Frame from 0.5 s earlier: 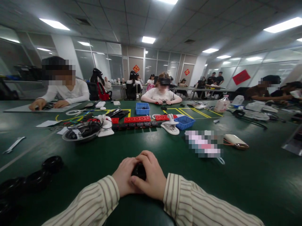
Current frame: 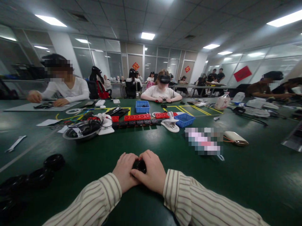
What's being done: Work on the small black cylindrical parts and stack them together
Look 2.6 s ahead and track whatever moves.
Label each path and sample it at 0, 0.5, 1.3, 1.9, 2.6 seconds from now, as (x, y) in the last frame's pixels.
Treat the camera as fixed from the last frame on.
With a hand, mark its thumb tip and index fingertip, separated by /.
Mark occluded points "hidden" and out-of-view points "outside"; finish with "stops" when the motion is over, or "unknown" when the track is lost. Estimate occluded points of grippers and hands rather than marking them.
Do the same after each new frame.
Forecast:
right hand: (133, 171)/(139, 163) (138, 173)/(135, 164) (140, 174)/(137, 165) (135, 168)/(140, 162) (134, 166)/(142, 152)

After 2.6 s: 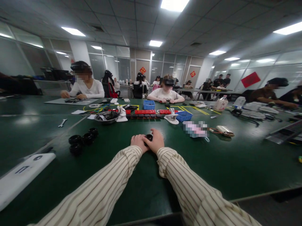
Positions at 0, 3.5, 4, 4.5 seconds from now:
right hand: (145, 137)/(150, 130) (152, 128)/(151, 129) (152, 130)/(151, 130) (154, 131)/(153, 128)

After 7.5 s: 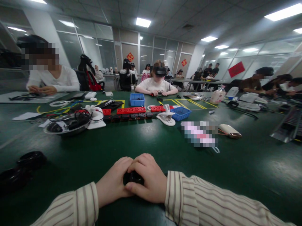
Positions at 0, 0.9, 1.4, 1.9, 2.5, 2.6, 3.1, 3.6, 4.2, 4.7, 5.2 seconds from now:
black cylindrical part: (134, 180) (134, 180) (134, 182) (134, 184) (135, 179) (134, 180) (131, 189) (131, 185) (135, 181) (129, 185) (134, 183)
left hand: (137, 186)/(136, 175) (136, 186)/(135, 177) (139, 194)/(142, 169) (136, 190)/(137, 178) (140, 196)/(136, 174) (138, 192)/(133, 178) unknown
right hand: (125, 188)/(128, 174) (125, 187)/(129, 175) (128, 198)/(125, 175) (129, 187)/(124, 184) (126, 187)/(131, 173) (127, 185)/(130, 176) (129, 199)/(121, 187) (135, 194)/(127, 196) (127, 187)/(130, 177) (136, 198)/(123, 203) (130, 185)/(126, 179)

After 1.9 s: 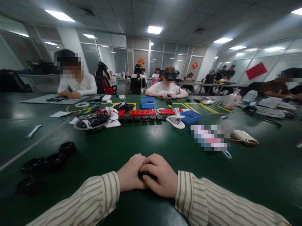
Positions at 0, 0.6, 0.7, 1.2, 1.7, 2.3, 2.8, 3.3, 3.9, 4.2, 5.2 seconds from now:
left hand: (148, 183)/(149, 172) (152, 188)/(148, 168) (150, 184)/(146, 172) unknown
right hand: (145, 176)/(140, 174) (142, 176)/(145, 166) (143, 175)/(144, 168) (145, 186)/(138, 175) (149, 183)/(142, 184) (142, 177)/(144, 170) (150, 186)/(140, 188) (145, 175)/(142, 170) (151, 177)/(140, 168) (144, 174)/(143, 168) (142, 179)/(143, 164)

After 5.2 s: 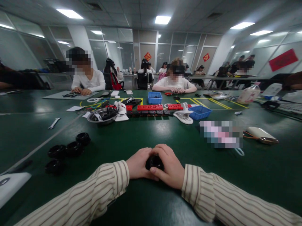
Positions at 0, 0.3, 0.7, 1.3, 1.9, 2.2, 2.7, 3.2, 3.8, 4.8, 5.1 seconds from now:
left hand: (159, 180)/(160, 157) (156, 174)/(153, 163) (157, 177)/(160, 159) (152, 172)/(152, 162) (158, 178)/(159, 156) (153, 174)/(155, 163) (158, 180)/(158, 158) (152, 173)/(153, 165) (157, 178)/(156, 160) (158, 174)/(156, 160) (155, 176)/(156, 164)
right hand: (150, 168)/(150, 155) (153, 166)/(149, 162) (155, 171)/(147, 159) (155, 168)/(149, 163) (151, 165)/(151, 154) (154, 167)/(149, 162) (155, 165)/(150, 156) (157, 169)/(149, 165) (150, 165)/(152, 157) (151, 164)/(151, 158) (155, 168)/(148, 164)

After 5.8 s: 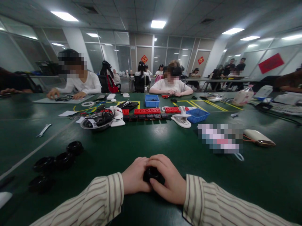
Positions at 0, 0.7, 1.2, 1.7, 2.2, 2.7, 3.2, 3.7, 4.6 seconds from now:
black cylindrical part: (153, 176) (153, 176) (153, 175) (152, 184) (151, 184) (149, 177) (145, 185) (151, 187) (151, 187)
left hand: (152, 186)/(157, 170) (153, 189)/(157, 169) (153, 187)/(158, 168) (155, 191)/(154, 179) (152, 190)/(158, 173) (151, 184)/(149, 173) (148, 192)/(153, 176) (152, 195)/(154, 181) (152, 199)/(153, 183)
right hand: (153, 180)/(145, 167) (149, 183)/(146, 162) (148, 182)/(146, 161) (147, 192)/(147, 172) (156, 195)/(145, 185) (147, 177)/(151, 171) (152, 192)/(140, 182) (147, 191)/(146, 181) (146, 193)/(147, 183)

